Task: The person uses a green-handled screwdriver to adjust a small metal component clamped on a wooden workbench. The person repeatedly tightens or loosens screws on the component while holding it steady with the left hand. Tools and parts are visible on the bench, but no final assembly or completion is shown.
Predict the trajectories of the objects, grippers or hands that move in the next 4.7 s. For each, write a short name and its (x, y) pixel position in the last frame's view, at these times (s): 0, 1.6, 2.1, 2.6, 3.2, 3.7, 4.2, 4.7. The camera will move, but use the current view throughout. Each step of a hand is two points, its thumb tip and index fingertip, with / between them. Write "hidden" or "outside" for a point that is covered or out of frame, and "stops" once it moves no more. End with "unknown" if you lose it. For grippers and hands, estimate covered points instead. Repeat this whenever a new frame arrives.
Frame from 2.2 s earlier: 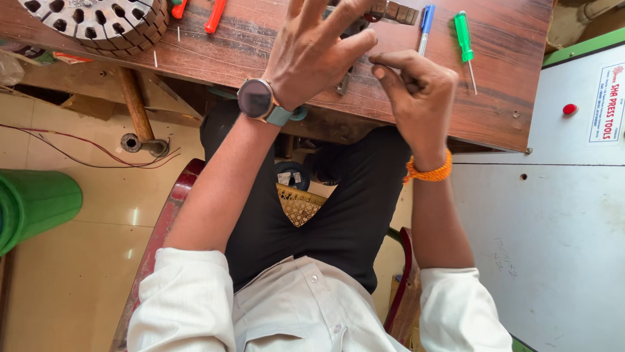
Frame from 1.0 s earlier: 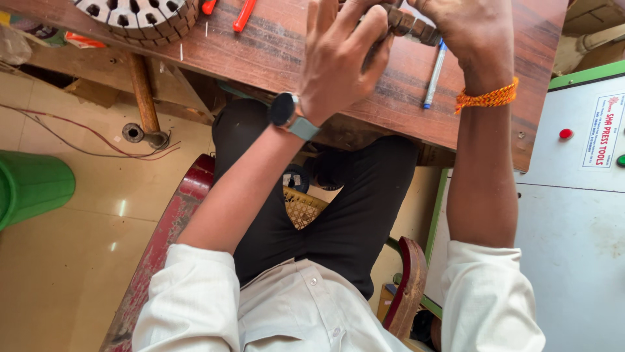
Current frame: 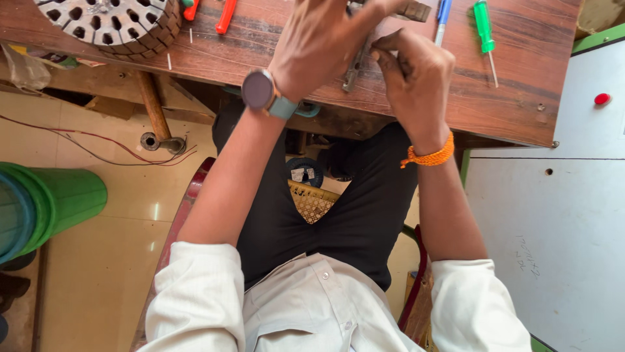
thin copper wire: (372, 49) hidden (419, 19) (372, 45) (405, 36) hidden hidden hidden
left hand: (356, 18)/outside (385, 30)/(390, 5) unknown

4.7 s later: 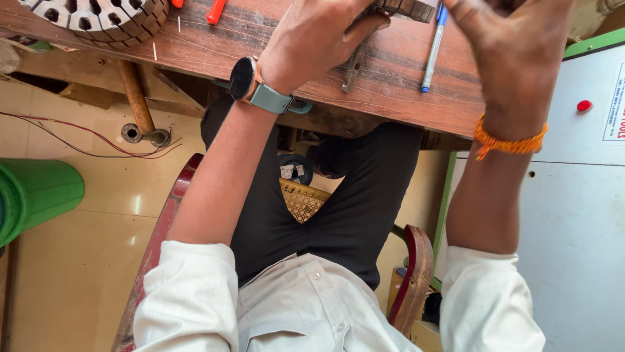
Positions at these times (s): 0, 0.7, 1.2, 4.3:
thin copper wire: hidden (424, 11) (366, 54) (359, 62)
right hand: (465, 6)/(480, 8) (432, 10)/(439, 17) (373, 56)/(374, 58) (364, 63)/(369, 64)

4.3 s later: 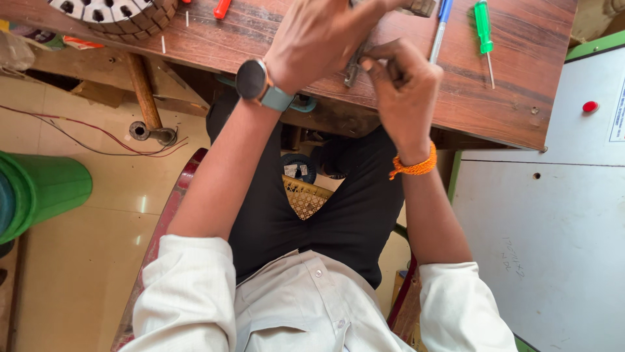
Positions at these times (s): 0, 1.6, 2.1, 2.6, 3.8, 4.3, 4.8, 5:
thin copper wire: (362, 58) hidden (430, 20) (363, 49) outside hidden hidden hidden
left hand: (361, 22)/(389, 7) (387, 31)/outside (383, 17)/(376, 5) (373, 18)/outside (378, 20)/(363, 17) (382, 19)/(369, 10) (392, 18)/outside (389, 19)/outside

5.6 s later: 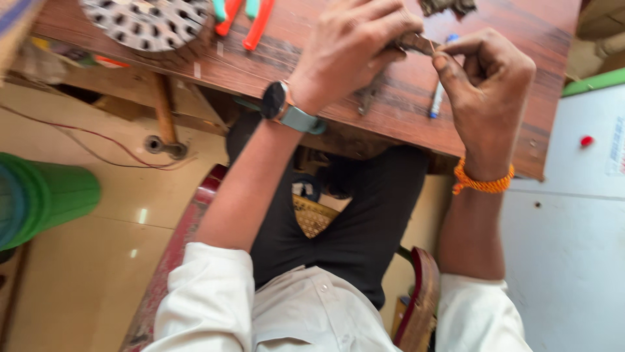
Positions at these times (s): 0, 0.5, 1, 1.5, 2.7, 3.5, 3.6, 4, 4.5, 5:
thin copper wire: (433, 48) (420, 55) (379, 78) (377, 82) (375, 97) stops
left hand: (401, 55)/(414, 25) (394, 55)/(416, 23) (386, 57)/(411, 22) (383, 57)/(414, 22) (375, 59)/(397, 27) (371, 58)/(389, 12) (368, 57)/(384, 18) (362, 56)/(381, 21) (364, 55)/(383, 17) (361, 49)/(378, 22)
right hand: (437, 53)/(444, 59) (424, 61)/(428, 62) (384, 82)/(386, 76) (381, 88)/(384, 80) (381, 103)/(382, 93) stops

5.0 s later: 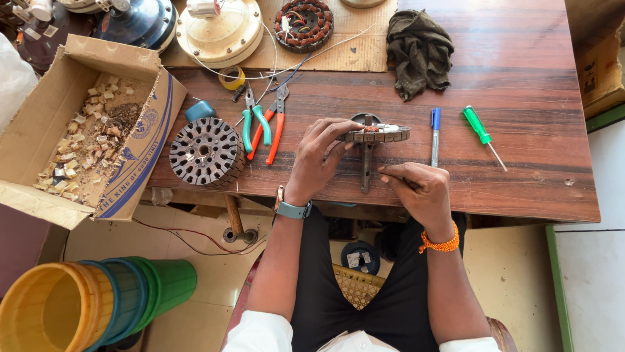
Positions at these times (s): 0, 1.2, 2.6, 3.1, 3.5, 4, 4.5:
thin copper wire: (379, 173) (385, 169) (385, 131) (379, 99) (397, 90) (423, 123) (400, 152)
left hand: (350, 143)/(356, 124) (377, 166)/(373, 153) (369, 139)/(363, 141) (372, 138)/(366, 137) (383, 143)/(371, 126) (386, 142)/(386, 121) (385, 141)/(387, 107)
right hand: (384, 177)/(383, 168) (388, 172)/(389, 163) (392, 129)/(397, 131) (387, 97)/(389, 97) (400, 89)/(401, 87) (424, 121)/(432, 122) (405, 151)/(408, 151)

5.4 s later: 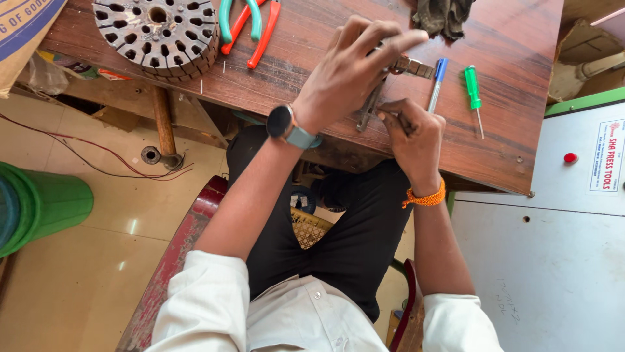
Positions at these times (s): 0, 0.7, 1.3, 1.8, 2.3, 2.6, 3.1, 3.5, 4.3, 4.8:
thin copper wire: (377, 110) (402, 121) (409, 31) (414, 26) (446, 52) (422, 70) (415, 70) (387, 89) (370, 102) (375, 100)
left hand: (381, 72)/(416, 45) (384, 81)/(373, 80) (381, 73)/(371, 70) (386, 74)/(387, 63) (389, 77)/(415, 17) (386, 77)/(428, 28) (389, 79)/(425, 42) (386, 77)/(416, 52) (365, 93)/(386, 86) (373, 84)/(372, 78)
right hand: (384, 112)/(384, 108) (408, 123)/(407, 121) (420, 27)/(424, 35) (424, 24)/(424, 25) (445, 54)/(454, 60) (423, 69)/(430, 73) (417, 70)/(422, 72) (391, 92)/(395, 94) (374, 105)/(376, 102) (380, 105)/(380, 95)

